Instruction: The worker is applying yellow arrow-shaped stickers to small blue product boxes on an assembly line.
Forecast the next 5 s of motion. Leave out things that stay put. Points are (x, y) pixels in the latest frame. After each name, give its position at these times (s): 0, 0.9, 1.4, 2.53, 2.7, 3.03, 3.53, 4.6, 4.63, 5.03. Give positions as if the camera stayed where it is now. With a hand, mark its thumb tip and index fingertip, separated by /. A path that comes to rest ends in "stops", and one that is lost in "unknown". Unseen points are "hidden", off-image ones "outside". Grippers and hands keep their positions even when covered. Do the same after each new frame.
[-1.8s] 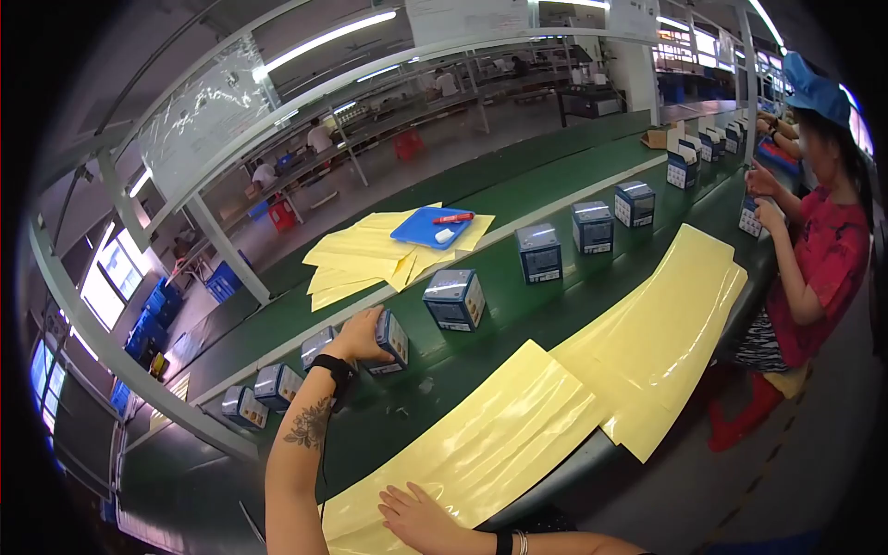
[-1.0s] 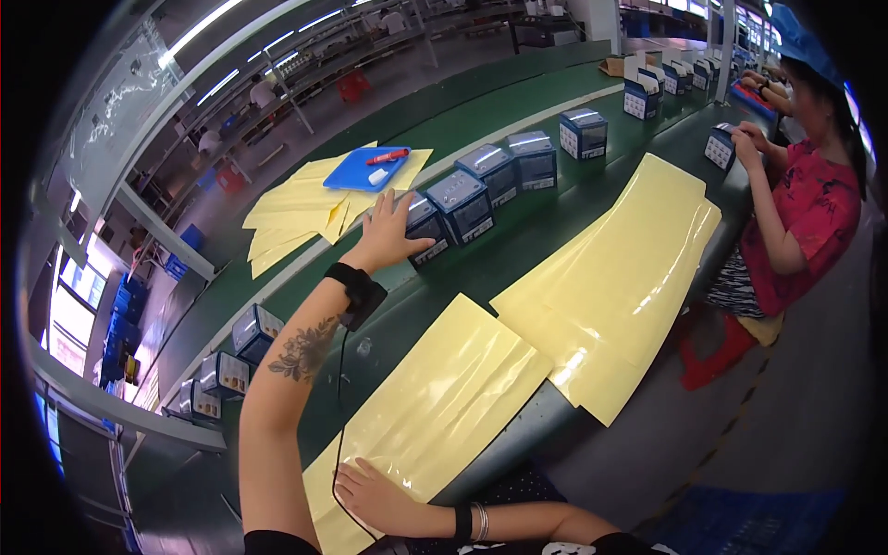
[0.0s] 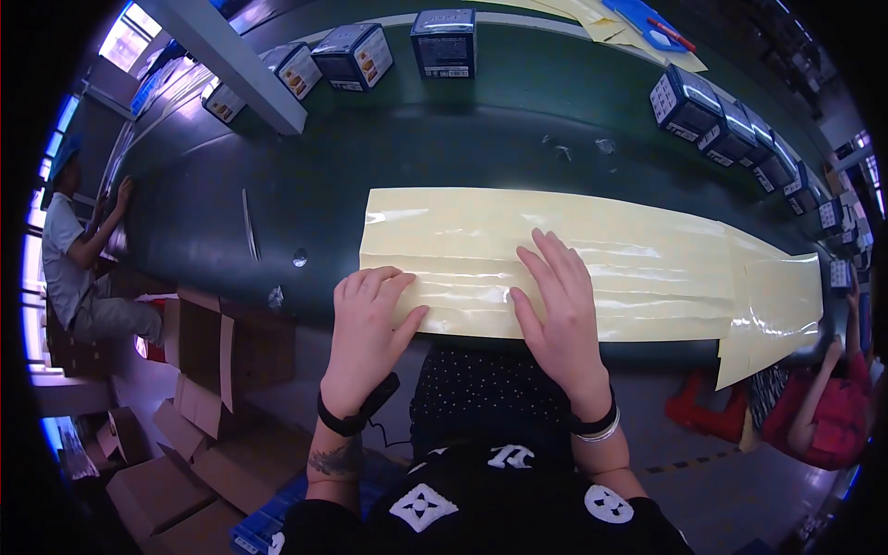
long glossy yellow sticker sheet: (555, 264) (581, 286) stops
left hand: (417, 318)/(409, 282) (480, 283)/(487, 267) (501, 295)/(505, 286) (540, 305)/(549, 291) (542, 304)/(551, 289) (552, 307)/(564, 293) (580, 306)/(594, 287) (605, 315)/(611, 294) (606, 315)/(612, 294) (612, 318)/(619, 298)
right hand: (524, 285)/(524, 256) (504, 283)/(509, 256) unknown

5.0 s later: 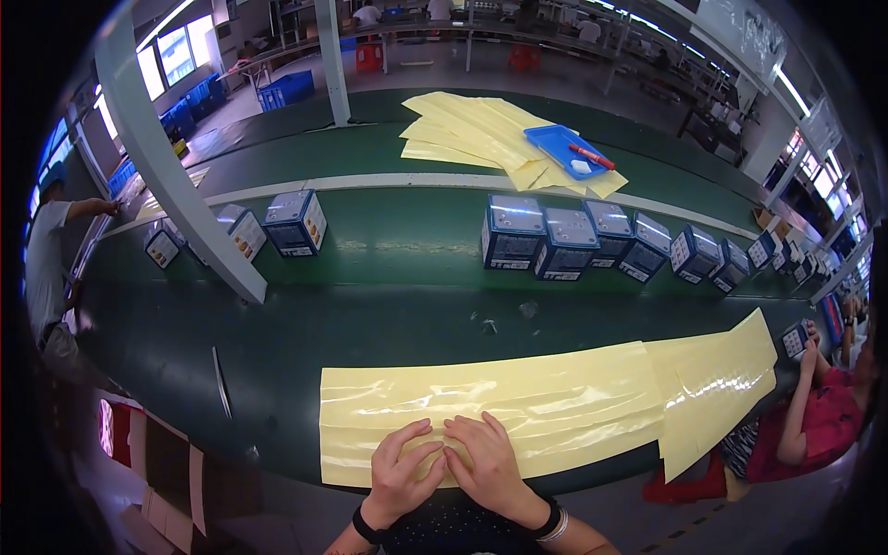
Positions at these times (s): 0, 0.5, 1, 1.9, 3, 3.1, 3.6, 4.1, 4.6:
left hand: (443, 459)/(439, 441) (453, 459)/(447, 440) (470, 459)/(467, 449) (483, 455)/(481, 441) (506, 454)/(504, 447) (506, 455)/(504, 451) (523, 322)/(525, 307) (491, 237)/(488, 225) (494, 234)/(494, 225)
right hand: (447, 451)/(447, 424) (458, 453)/(460, 435) (471, 453)/(473, 433) (493, 451)/(495, 445) (515, 452)/(518, 443) (517, 452)/(521, 440) (522, 449)/(526, 429) (534, 446)/(538, 428) (549, 449)/(553, 431)

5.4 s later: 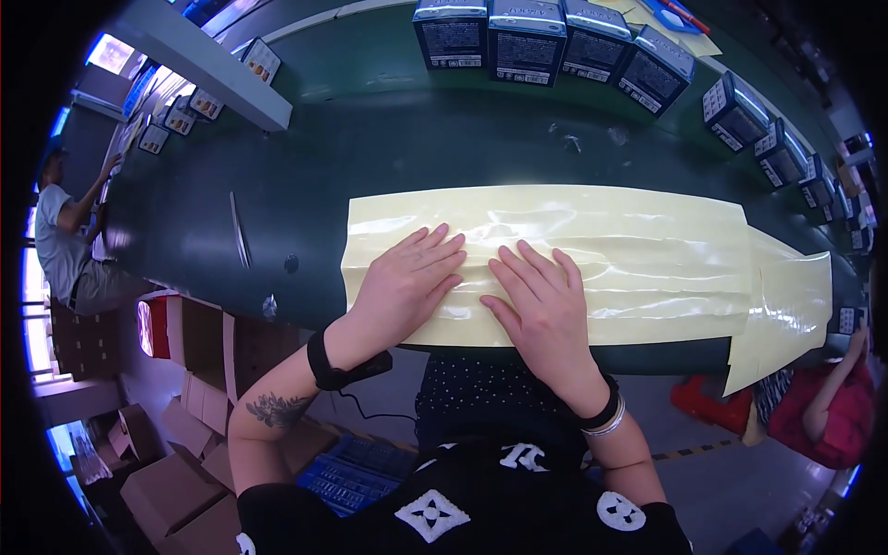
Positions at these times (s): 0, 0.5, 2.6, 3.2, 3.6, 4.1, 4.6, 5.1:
long glossy yellow sticker sheet: (555, 265) (555, 265) (555, 265) (555, 265) (582, 264) (584, 272) (587, 277) (598, 283)
left hand: (454, 281)/(463, 256) (466, 277)/(474, 261) (512, 42)/(510, 28) (543, 332)/(549, 270) (554, 329)/(549, 271) (543, 324)/(538, 264) (554, 334)/(551, 278) (567, 340)/(565, 284)

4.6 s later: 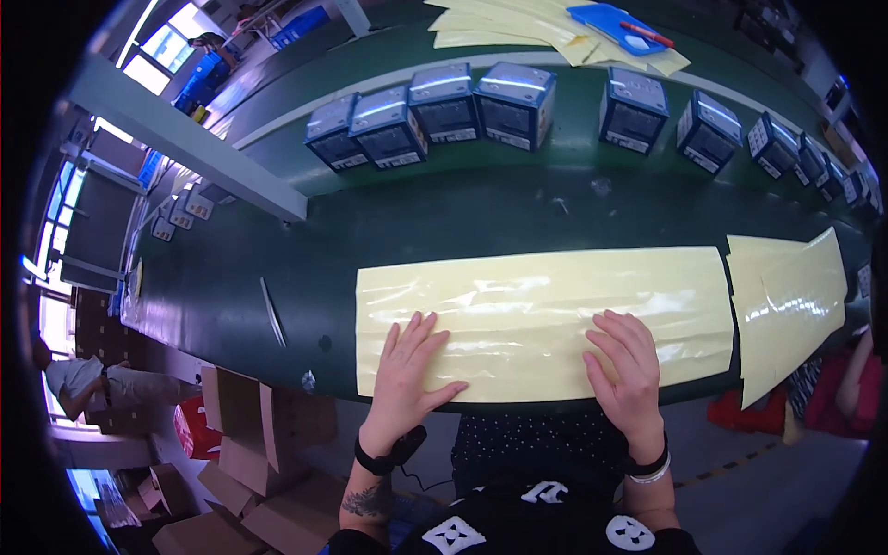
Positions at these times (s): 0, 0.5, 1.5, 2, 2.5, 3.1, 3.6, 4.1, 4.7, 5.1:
small blue product box: (444, 103) (444, 103) (444, 103) (444, 103) (444, 103) (444, 103) (444, 103) (448, 96) (600, 86) (631, 105)
small blue product box: (516, 105) (516, 105) (516, 105) (516, 105) (516, 105) (516, 105) (516, 105) (510, 102) (654, 100) (691, 123)
small blue product box: (633, 108) (633, 108) (633, 108) (633, 108) (633, 108) (633, 108) (633, 108) (633, 108) (708, 115) (735, 140)
long glossy yellow sticker sheet: (549, 325) (562, 330) (624, 251) (616, 270) (608, 324) (608, 324) (608, 324) (608, 324) (608, 324) (625, 323)
left hand: (464, 387)/(450, 337) (471, 392)/(457, 341) (603, 333)/(592, 329) (596, 357)/(592, 351) (466, 217)/(464, 208) (424, 127)/(418, 120) (425, 108)/(419, 99) (463, 113)/(478, 61) (599, 107)/(603, 49) (645, 341)/(662, 294)
right hand: (589, 354)/(594, 330) (536, 368)/(539, 331) (621, 324)/(623, 327) (626, 327)/(629, 319) (597, 370)/(596, 347) (597, 375)/(598, 356) (608, 377)/(609, 358) unknown

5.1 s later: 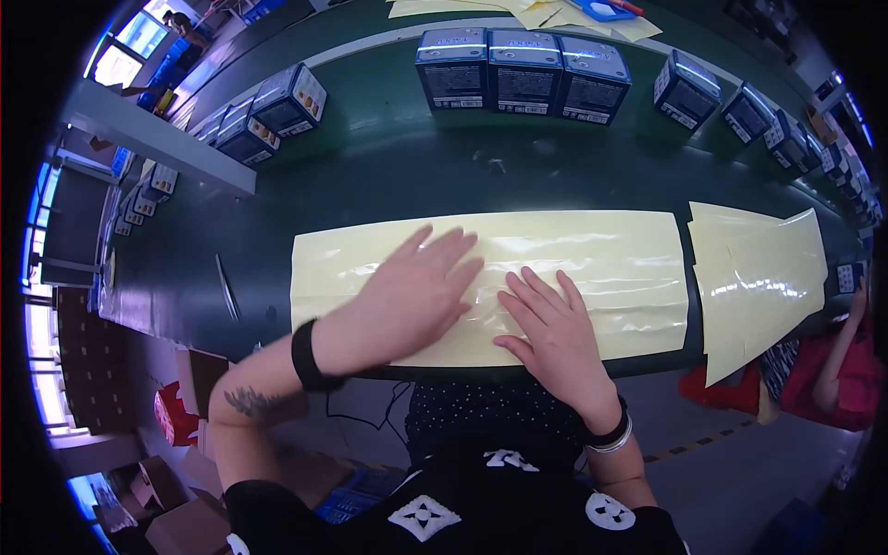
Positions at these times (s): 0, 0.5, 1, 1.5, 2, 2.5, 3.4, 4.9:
small blue product box: (594, 80) (594, 80) (594, 80) (594, 80) (594, 80) (582, 77) (573, 74) (573, 74)
long glossy yellow sticker sheet: (494, 289) (495, 293) (508, 295) (526, 291) (548, 289) (548, 289) (567, 291) hidden
left hand: (461, 308)/(478, 257) (472, 335)/(476, 319) (484, 338)/(486, 330) (452, 174)/(453, 159) (437, 67)/(433, 57) (431, 77)/(434, 55) (536, 327)/(542, 309) (489, 72)/(489, 55)
right hand: (502, 338)/(503, 295) (510, 337)/(513, 305) (525, 333)/(529, 310) (539, 333)/(544, 307) (551, 332)/(555, 306) (561, 333)/(566, 308) unknown

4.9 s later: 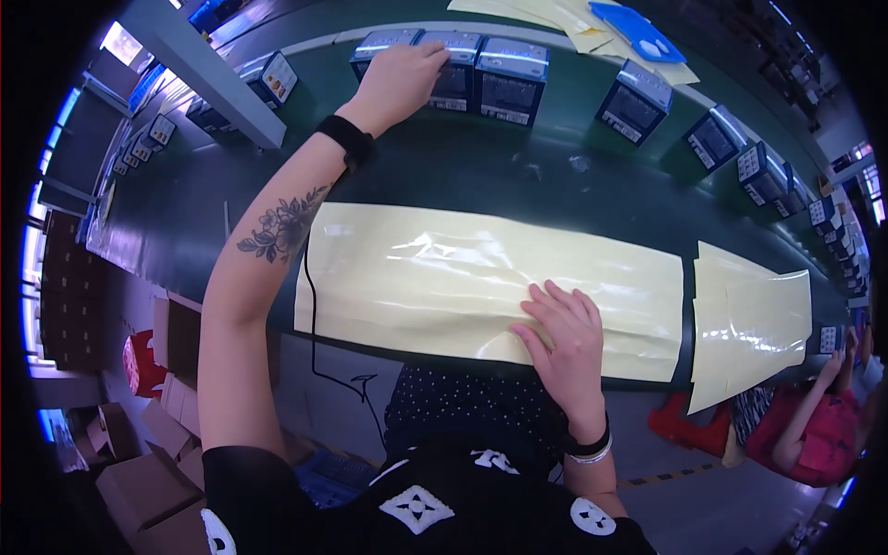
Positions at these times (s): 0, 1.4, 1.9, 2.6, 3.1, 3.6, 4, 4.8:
left hand: (435, 74)/(439, 58) (488, 315)/(501, 296) (506, 330)/(514, 322) (491, 99)/(491, 89) (493, 82)/(492, 73) (491, 85)/(498, 69) (569, 329)/(584, 301) (580, 338)/(595, 320)

